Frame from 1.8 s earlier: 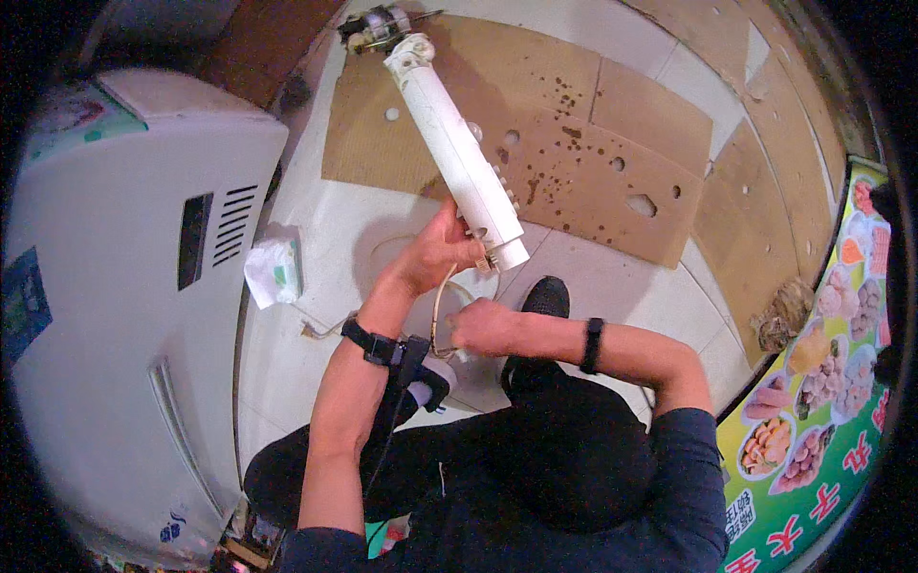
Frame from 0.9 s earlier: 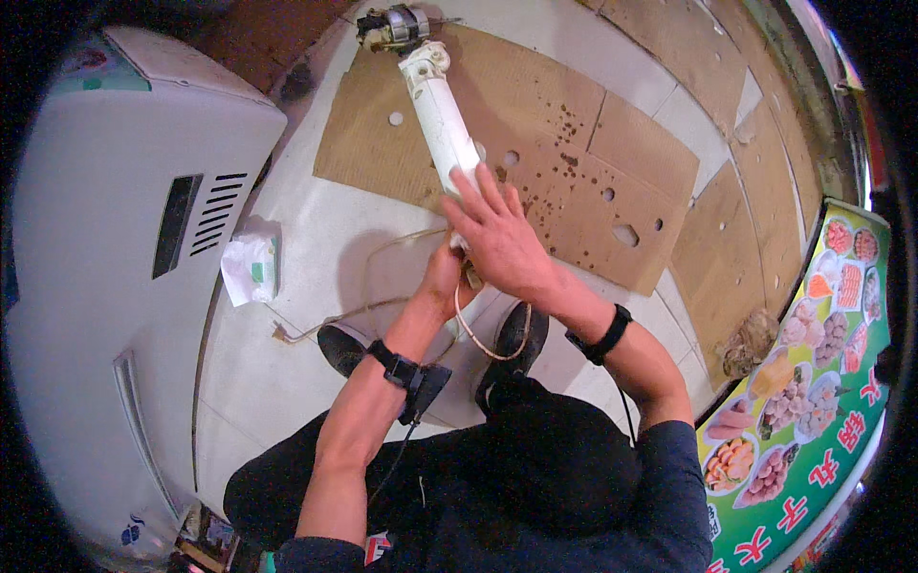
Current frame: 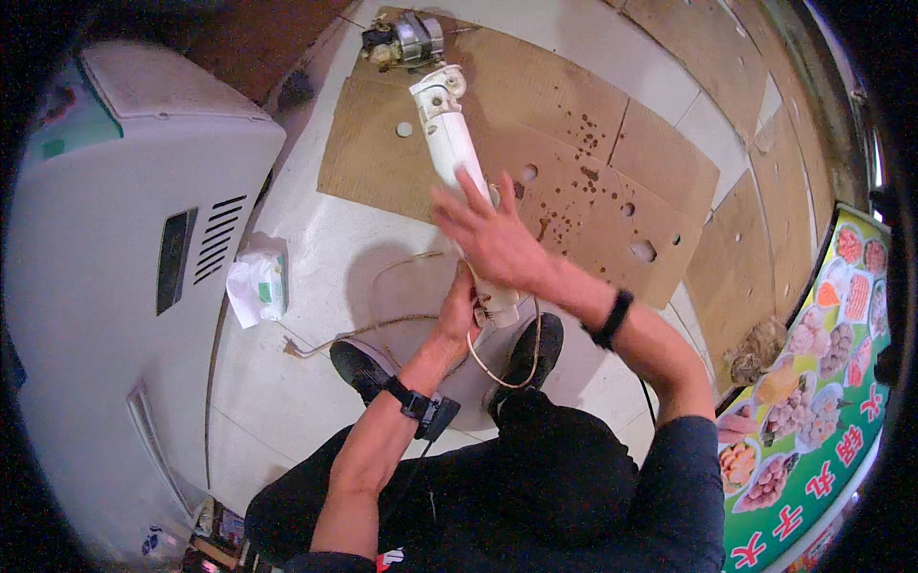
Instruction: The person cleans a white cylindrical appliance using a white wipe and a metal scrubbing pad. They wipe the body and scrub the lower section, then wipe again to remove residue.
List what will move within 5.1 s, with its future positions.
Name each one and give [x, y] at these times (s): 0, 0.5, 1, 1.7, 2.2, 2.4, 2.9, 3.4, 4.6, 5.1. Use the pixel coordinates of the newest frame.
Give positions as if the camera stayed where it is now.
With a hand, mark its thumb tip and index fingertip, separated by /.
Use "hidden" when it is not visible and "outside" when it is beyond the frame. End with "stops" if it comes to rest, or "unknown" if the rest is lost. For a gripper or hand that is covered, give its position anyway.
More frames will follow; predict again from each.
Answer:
white cylindrical fan column with motor and cord: [459, 175] [459, 178] [449, 193] [432, 196] [426, 199] [432, 196] [434, 193] [476, 190] [432, 199] [451, 174]
crumpled white wipe: hidden hidden [497, 225] [474, 197] [468, 214] [474, 245] [488, 325] hidden hidden hidden
torn dirty scrap of wipe: hidden hidden hidden hidden hidden [521, 231] [521, 231] hidden [482, 214] [366, 239]
left hand: [460, 259]/[489, 253] [455, 258]/[481, 248] [479, 278]/[464, 245] [443, 285]/[463, 260] [416, 283]/[458, 257] [459, 278]/[459, 248] [445, 266]/[435, 233] [462, 247]/[459, 214] [405, 261]/[448, 251] [446, 263]/[472, 256]
right hand: [462, 243]/[441, 213] [484, 270]/[461, 242] [482, 218]/[455, 229] [487, 172]/[462, 139] [461, 197]/[455, 170] [455, 182]/[428, 189] [481, 282]/[446, 302] [511, 254]/[478, 256] [498, 216]/[496, 199] [409, 234]/[401, 215]

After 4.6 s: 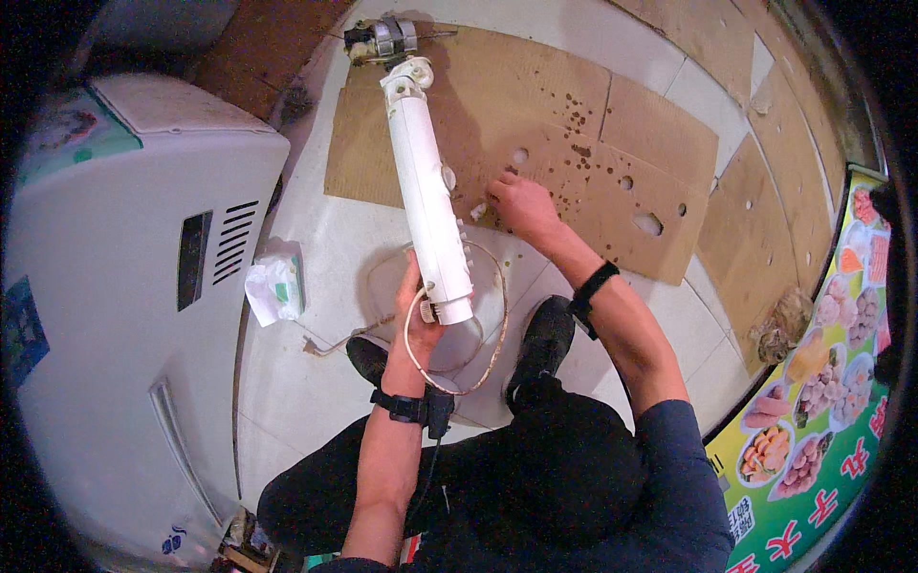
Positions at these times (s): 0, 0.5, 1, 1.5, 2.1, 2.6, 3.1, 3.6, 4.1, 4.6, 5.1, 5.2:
white cylindrical fan column with motor and cord: [427, 191] [447, 167] [450, 183] [456, 190] [460, 172] [476, 161] [499, 142] [446, 169] [438, 176] [433, 185] [432, 178] [430, 171]
crumpled white wipe: hidden hidden [440, 262] [411, 90] [468, 267] [407, 256] [483, 211] [454, 277] hidden hidden hidden hidden
torn dirty scrap of wipe: [485, 205] [370, 234] stops
left hand: [407, 251]/[448, 238] [449, 252]/[475, 244] [452, 249]/[436, 234] [449, 138]/[435, 98] [450, 188]/[445, 168] [396, 235]/[403, 225] [478, 217]/[476, 184] [454, 229]/[490, 240] [448, 244]/[462, 261] [420, 228]/[432, 233] [455, 199]/[446, 190] [455, 198]/[448, 189]
right hand: [499, 204]/[496, 188] [402, 221]/[394, 205] [479, 270]/[477, 250] [480, 279]/[472, 260] [501, 257]/[481, 247] [526, 233]/[511, 230] [559, 234]/[558, 208] [497, 304]/[496, 240] [491, 302]/[469, 257] [472, 302]/[457, 268] [457, 293]/[447, 260] [455, 296]/[447, 257]

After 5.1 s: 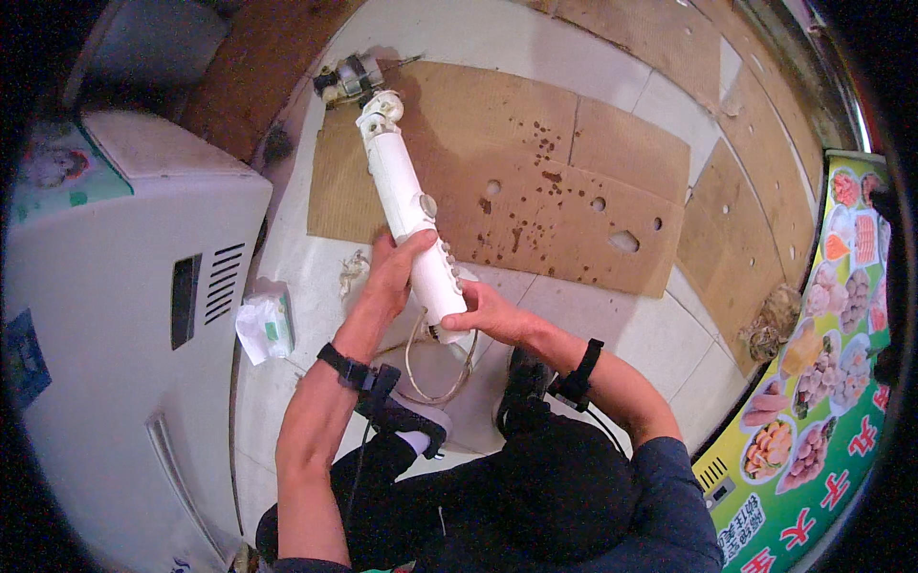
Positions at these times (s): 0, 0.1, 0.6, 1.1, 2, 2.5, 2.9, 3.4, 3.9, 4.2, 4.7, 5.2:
white cylindrical fan column with motor and cord: [409, 215] [406, 209] [456, 171] [452, 181] [457, 173] [438, 179] [434, 179] [434, 181] [451, 182] [461, 184] [438, 197] [442, 199]
crumpled white wipe: hidden hidden hidden [411, 230] [408, 232] [443, 223] [396, 194] [446, 203] [399, 185] [417, 182] [437, 136] [404, 112]
left hand: [431, 234]/[424, 225] [431, 234]/[425, 224] [464, 192]/[473, 188] [420, 218]/[418, 200] [426, 236]/[421, 214] [448, 228]/[444, 212] [416, 193]/[409, 184] [420, 205]/[424, 193] [420, 191]/[417, 182] [430, 184]/[426, 176] [435, 143]/[435, 133] [436, 137]/[437, 132]
right hand: [438, 325]/[428, 293] [437, 329]/[428, 291] [452, 295]/[464, 251] [444, 299]/[460, 255] [441, 279]/[428, 244] [427, 285]/[434, 255] [428, 289]/[441, 252] [438, 294]/[452, 253] [448, 292]/[456, 253] [454, 297]/[459, 258] [450, 299]/[471, 256] [458, 299]/[477, 258]

